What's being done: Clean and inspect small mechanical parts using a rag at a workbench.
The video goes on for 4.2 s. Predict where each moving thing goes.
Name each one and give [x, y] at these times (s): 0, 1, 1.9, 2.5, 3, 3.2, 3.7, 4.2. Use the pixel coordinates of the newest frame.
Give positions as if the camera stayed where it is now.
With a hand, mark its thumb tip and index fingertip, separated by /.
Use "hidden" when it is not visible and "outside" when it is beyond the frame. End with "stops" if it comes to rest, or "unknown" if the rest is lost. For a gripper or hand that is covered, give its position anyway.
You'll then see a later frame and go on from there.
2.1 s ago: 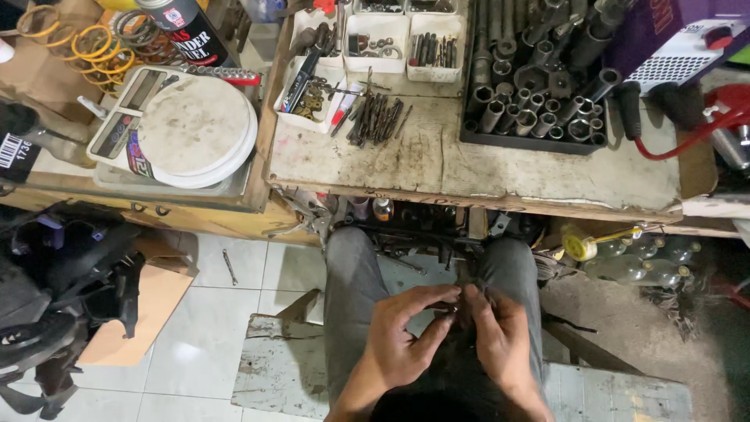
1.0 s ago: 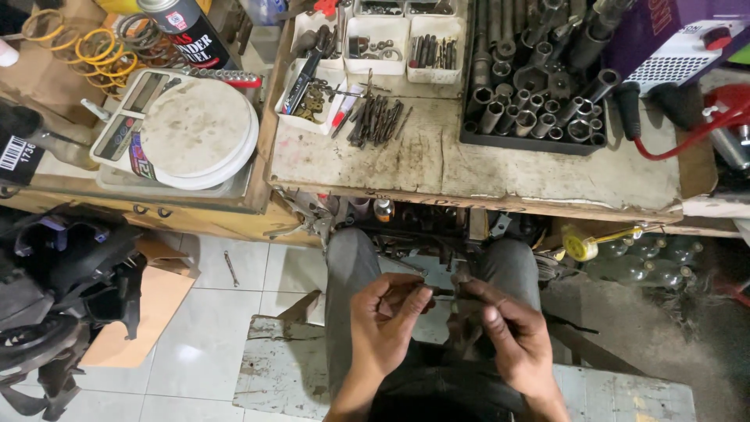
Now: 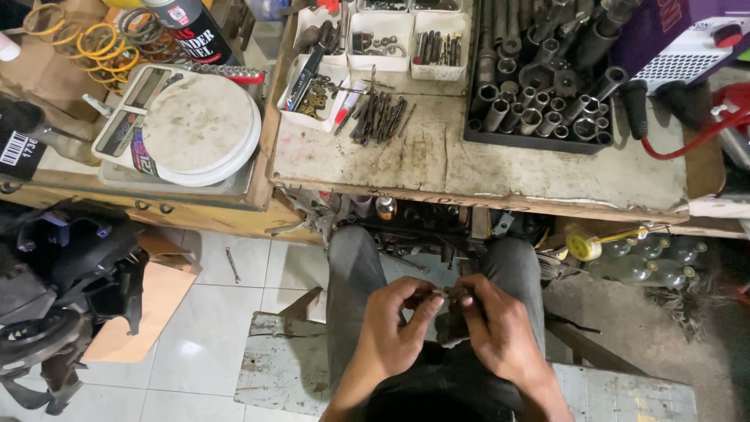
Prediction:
left hand: [439, 301]/[437, 299] [438, 304]/[442, 285] [425, 299]/[442, 293] [415, 302]/[439, 303] [439, 308]/[447, 296] [435, 305]/[438, 284] [455, 319]/[452, 288] [446, 317]/[453, 290]
right hand: [468, 305]/[459, 287] [465, 314]/[462, 296] [477, 320]/[473, 305] [479, 311]/[481, 300] [483, 313]/[479, 307] [480, 319]/[478, 306] [463, 317]/[457, 300] [458, 325]/[450, 307]

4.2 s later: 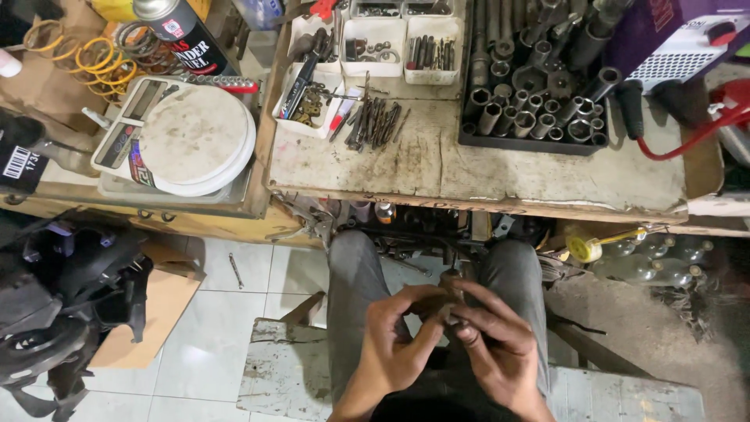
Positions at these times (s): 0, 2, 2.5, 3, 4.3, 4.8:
left hand: [441, 322]/[448, 295] [351, 120]/[346, 118] [353, 148]/[347, 141] [357, 146]/[348, 154] [471, 329]/[471, 315] [459, 318]/[462, 315]

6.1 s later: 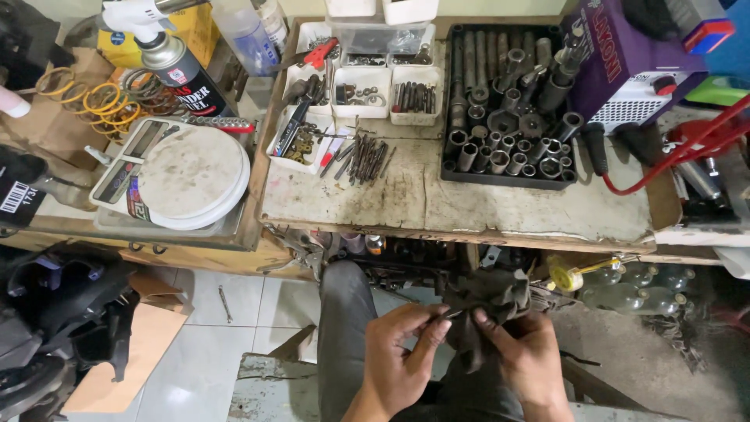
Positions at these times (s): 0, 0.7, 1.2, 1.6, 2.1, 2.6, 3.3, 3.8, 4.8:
left hand: [447, 324]/[446, 322] [436, 315]/[443, 345] [440, 312]/[429, 353] [419, 304]/[422, 339] [441, 314]/[449, 343] [448, 321]/[453, 356] [457, 324]/[441, 365] [451, 323]/[445, 363] [438, 318]/[433, 350]
right hand: [486, 319]/[485, 309] [496, 322]/[492, 314] [465, 343]/[467, 319] [515, 350]/[515, 326] [462, 348]/[466, 334] [465, 346]/[466, 329] [498, 321]/[491, 313] [500, 322]/[495, 311] [486, 327]/[486, 330]

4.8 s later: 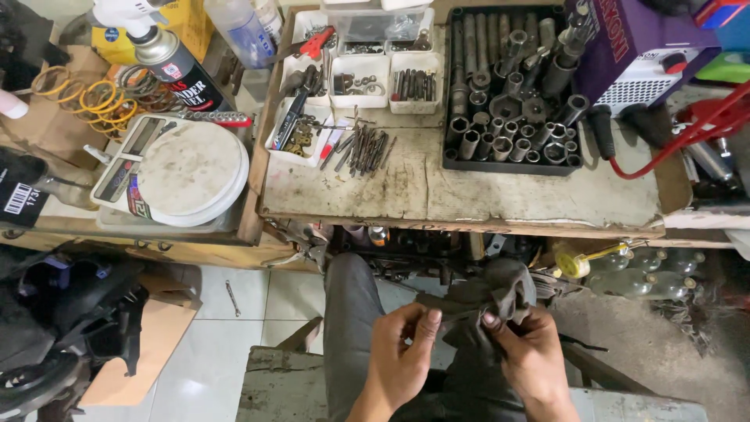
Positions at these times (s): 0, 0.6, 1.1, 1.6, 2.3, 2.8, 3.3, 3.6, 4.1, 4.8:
left hand: [439, 312]/[435, 344] [442, 315]/[442, 330] [438, 323]/[436, 316] [434, 318]/[432, 309] [434, 331]/[433, 312] [439, 326]/[444, 308] [441, 324]/[440, 303] [440, 324]/[439, 307] [432, 324]/[430, 308] [449, 329]/[448, 320]
right hand: [488, 319]/[488, 323] [494, 318]/[488, 310] [477, 321]/[473, 324] [479, 316]/[475, 327] [463, 328]/[460, 322] [458, 338]/[459, 328] [476, 324]/[471, 317] [491, 317]/[487, 319] [496, 326]/[481, 321] [494, 317]/[491, 309]

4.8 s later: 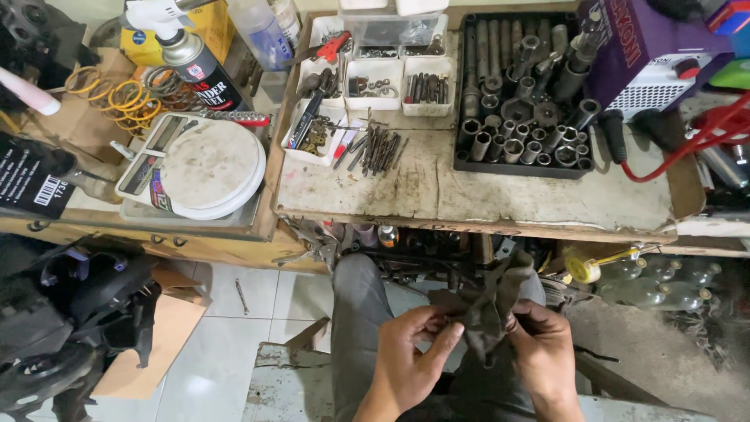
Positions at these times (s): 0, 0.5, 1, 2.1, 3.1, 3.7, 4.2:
left hand: [457, 329]/[457, 320] [447, 327]/[450, 313] [451, 335]/[453, 318] [431, 320]/[431, 303] [459, 341]/[457, 331] [454, 344]/[460, 326] [412, 281]/[406, 272]
right hand: [503, 320]/[499, 313] [517, 311]/[511, 304] [490, 327]/[481, 317] [502, 353]/[495, 339] [531, 353]/[536, 317] [491, 336]/[487, 316] [590, 315]/[587, 316]

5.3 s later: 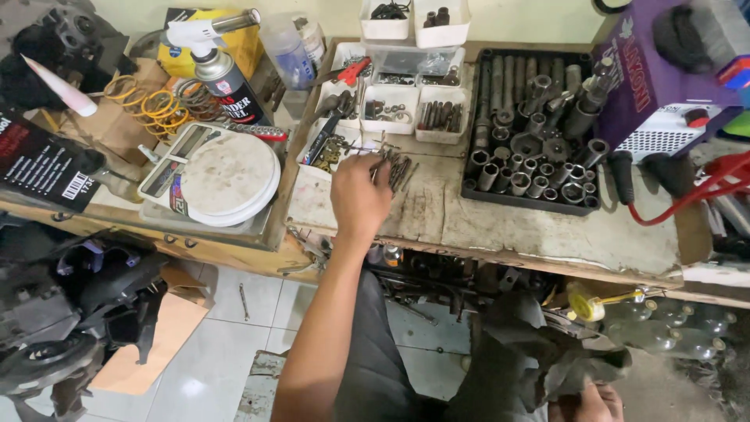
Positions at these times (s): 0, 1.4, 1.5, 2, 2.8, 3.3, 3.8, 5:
left hand: [385, 168]/[383, 160] [439, 343]/[436, 346] [438, 343]/[437, 352] [442, 350]/[445, 340] [446, 356]/[442, 380] [450, 361]/[444, 386] [441, 363]/[444, 369] [440, 355]/[450, 356]
right hand: [560, 398]/[567, 375] [492, 344]/[486, 321] [497, 336]/[492, 316] [493, 346]/[492, 295] [483, 348]/[482, 325] [489, 342]/[482, 330] [491, 349]/[490, 341] [488, 342]/[489, 318]

